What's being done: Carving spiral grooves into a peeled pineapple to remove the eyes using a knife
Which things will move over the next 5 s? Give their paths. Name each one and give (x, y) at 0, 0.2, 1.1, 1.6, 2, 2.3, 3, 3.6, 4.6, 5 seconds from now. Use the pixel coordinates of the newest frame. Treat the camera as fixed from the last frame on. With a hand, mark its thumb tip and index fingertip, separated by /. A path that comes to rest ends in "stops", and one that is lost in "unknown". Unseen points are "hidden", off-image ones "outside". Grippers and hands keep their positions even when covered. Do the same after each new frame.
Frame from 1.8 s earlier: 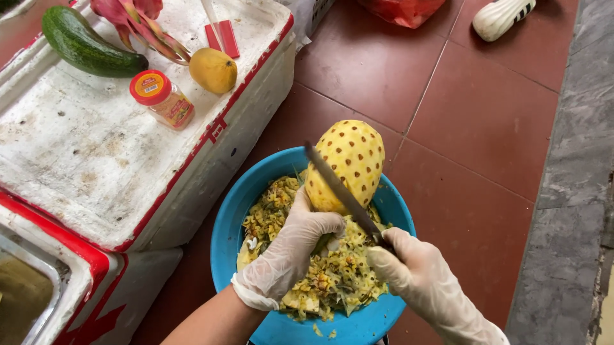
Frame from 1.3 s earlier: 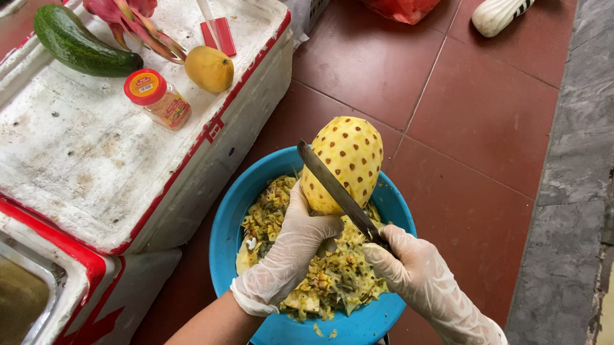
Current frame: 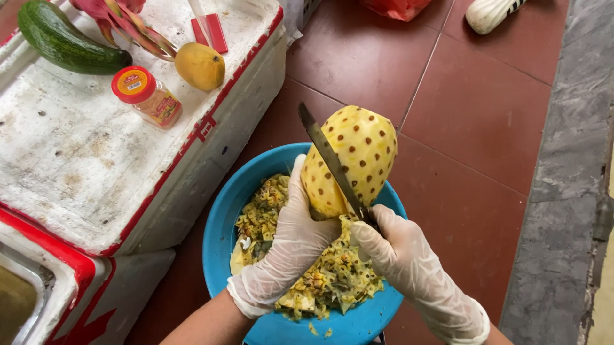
peeled pineapple: (349, 161) (359, 162) (346, 162) (353, 167) (354, 169) (339, 162) (331, 167) (334, 164) (338, 166) (323, 158)
dark knife with wooden handle: (355, 203) (360, 216) (376, 219) (376, 213) (377, 204) (370, 226) (373, 224) (354, 242) (348, 217) (351, 238)
left hand: (301, 162)/(333, 154) (347, 221)/(324, 154) (329, 226)/(316, 160) (336, 226)/(308, 157) (336, 228)/(301, 158) (325, 222)/(288, 154) (314, 219)/(278, 155) (323, 219)/(329, 217) (340, 221)/(330, 196) (318, 214)/(291, 160)
right hand: (355, 225)/(361, 235) (360, 238)/(372, 238) (385, 219)/(364, 266) (385, 216)/(366, 264) (382, 207)/(364, 255) (371, 241)/(369, 261) (383, 222)/(367, 268) (357, 265)/(362, 264) (346, 236)/(347, 236) (355, 260)/(355, 257)

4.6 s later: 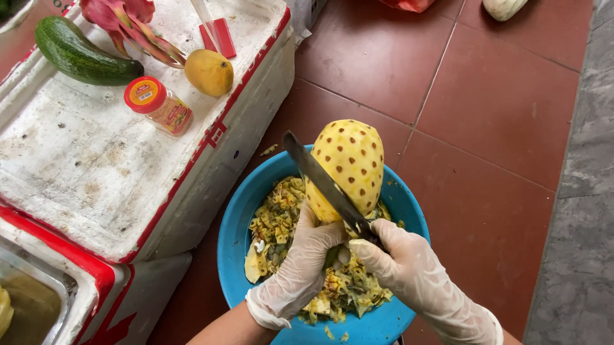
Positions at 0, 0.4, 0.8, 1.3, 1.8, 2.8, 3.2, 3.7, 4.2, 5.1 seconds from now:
peeled pineapple: (345, 171) (330, 163) (333, 160) (334, 159) (347, 162) (349, 169) (354, 173) (346, 172) (341, 164) (361, 170)
dark knife with wooden handle: (357, 222) (361, 244) (360, 240) (357, 233) (351, 217) (371, 232) (369, 229) (394, 209) (366, 227) (365, 225)
left hand: (348, 228)/(339, 201) (325, 220)/(298, 165) (291, 179)/(311, 161) (336, 201)/(284, 157) (347, 215)/(294, 157) (339, 222)/(297, 160) (345, 223)/(303, 162) (328, 229)/(297, 164) (319, 221)/(288, 158) (328, 224)/(306, 160)
right hand: (355, 243)/(357, 242) (366, 267)/(366, 263) (356, 260)/(369, 260) (355, 254)/(360, 255) (345, 235)/(351, 233) (379, 230)/(364, 278) (375, 228)/(360, 275) (391, 232)/(377, 267) (366, 252)/(377, 262) (358, 244)/(368, 246)

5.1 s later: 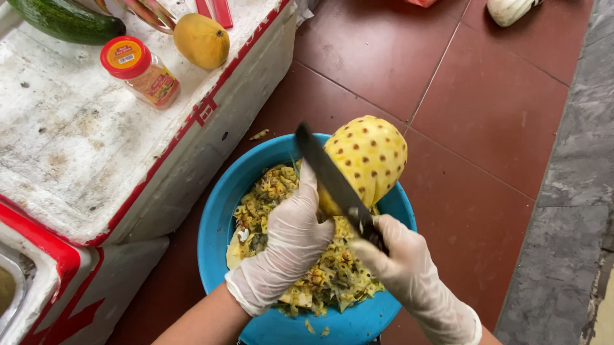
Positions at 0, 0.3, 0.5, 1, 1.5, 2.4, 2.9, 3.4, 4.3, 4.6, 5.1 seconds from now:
peeled pineapple: (363, 164) (349, 161) (352, 163) (354, 165) (359, 170) (352, 165) (338, 157) (342, 162) (346, 163) (348, 163) (358, 172)
dark knife with wooden handle: (362, 220) (389, 226) (382, 226) (381, 227) (381, 227) (345, 220) (334, 229) (338, 226) (363, 230) (357, 229) (354, 220)
left hand: (323, 217)/(307, 148) (318, 216)/(295, 144) (322, 217)/(296, 144) (319, 220)/(299, 145) (317, 227)/(307, 154) (315, 209)/(309, 155) (314, 200)/(296, 145) (322, 202)/(294, 150) (309, 210)/(301, 152) (311, 206)/(301, 152) (312, 209)/(310, 159)
right hand: (355, 240)/(362, 243) (399, 223)/(374, 270) (393, 225)/(368, 273) (391, 228)/(368, 275) (391, 226)/(370, 272) (340, 240)/(343, 248) (325, 251)/(340, 259) (329, 244)/(334, 247) (372, 230)/(347, 271) (365, 229)/(343, 271) (359, 218)/(340, 265)

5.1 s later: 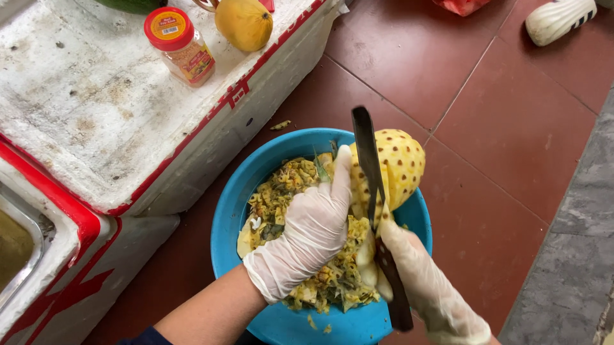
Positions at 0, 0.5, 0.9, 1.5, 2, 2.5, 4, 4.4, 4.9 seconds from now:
peeled pineapple: (386, 172) (372, 147) (373, 139) (381, 138) (380, 137) (378, 137) (383, 149) (384, 149) (394, 157)
dark knife with wooden handle: (379, 220) (448, 196) (372, 223) (379, 216) (381, 209) (380, 206) (404, 208) (406, 214) (404, 200)
left hand: (332, 205)/(340, 153) (338, 191)/(324, 125) (352, 196)/(347, 158) (352, 186)/(361, 191) (355, 183)/(370, 183) (354, 182)/(367, 183) (356, 193)/(356, 203) (357, 195)/(360, 204) (365, 209)/(376, 212)
right hand: (386, 219)/(358, 264) (448, 218)/(407, 239) (378, 251)/(375, 253) (381, 240)/(376, 226) (384, 235)/(376, 216) (384, 232)/(378, 225) (415, 213)/(385, 257) (417, 215)/(387, 261) (414, 206)/(384, 248)

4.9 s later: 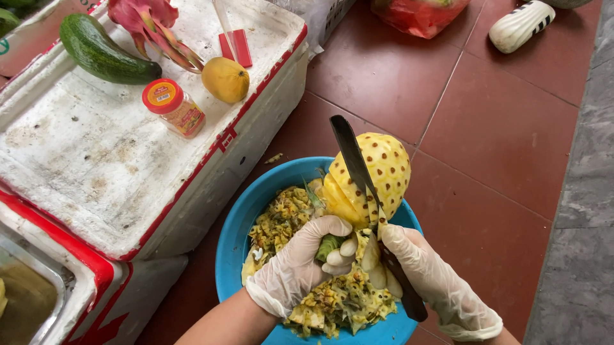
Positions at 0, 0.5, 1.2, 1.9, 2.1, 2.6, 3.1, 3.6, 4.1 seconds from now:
peeled pineapple: (366, 180) (351, 166) (361, 170) (355, 172) (358, 172) (358, 174) (366, 179) (342, 168) (340, 167)
dark knife with wooden handle: (377, 218) (369, 227) (374, 218) (397, 224) (389, 223) (387, 222) (386, 214) (384, 215) (375, 222)
left hand: (347, 231)/(358, 233) (340, 217)/(338, 194) (346, 226)/(341, 184) (344, 221)/(339, 187) (344, 222)/(342, 198) (344, 226)/(342, 196) (348, 235)/(345, 191) (334, 219)/(308, 162) (329, 220)/(300, 160)
right hand: (384, 223)/(366, 266) (374, 252)/(374, 258) (373, 240)/(376, 250) (408, 228)/(382, 267) (400, 225)/(376, 270) (396, 225)/(374, 268) (393, 216)/(374, 261) (389, 239)/(389, 256) (375, 243)/(383, 256)

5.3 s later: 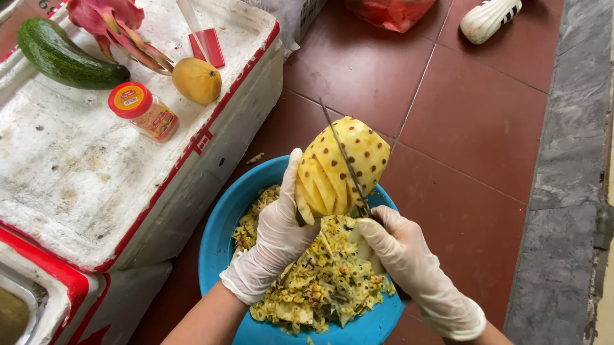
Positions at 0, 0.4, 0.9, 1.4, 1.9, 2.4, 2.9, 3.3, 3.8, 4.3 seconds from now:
peeled pineapple: (342, 169) (330, 174) (334, 176) (334, 175) (337, 178) (346, 185) (346, 188) (352, 191) (350, 191) (329, 178)
dark knife with wooden handle: (364, 202) (389, 219) (376, 219) (376, 219) (377, 217) (378, 214) (375, 213) (378, 209) (378, 206) (366, 226)
left hand: (312, 212)/(292, 158) (319, 216)/(294, 162) (320, 220)/(296, 163) (322, 219)/(297, 162) (317, 225)/(294, 163) (320, 233)/(301, 167) (323, 233)/(299, 171) (322, 235)/(301, 173) (319, 237)/(303, 175) (303, 223)/(284, 170)
right hand: (360, 222)/(362, 240) (398, 222)/(374, 260) (386, 221)/(364, 263) (387, 221)/(365, 264) (385, 219)/(365, 257) (387, 218)/(364, 259) (383, 219)/(361, 259) (385, 215)/(363, 255) (385, 202)/(365, 246) (366, 235)/(364, 257)

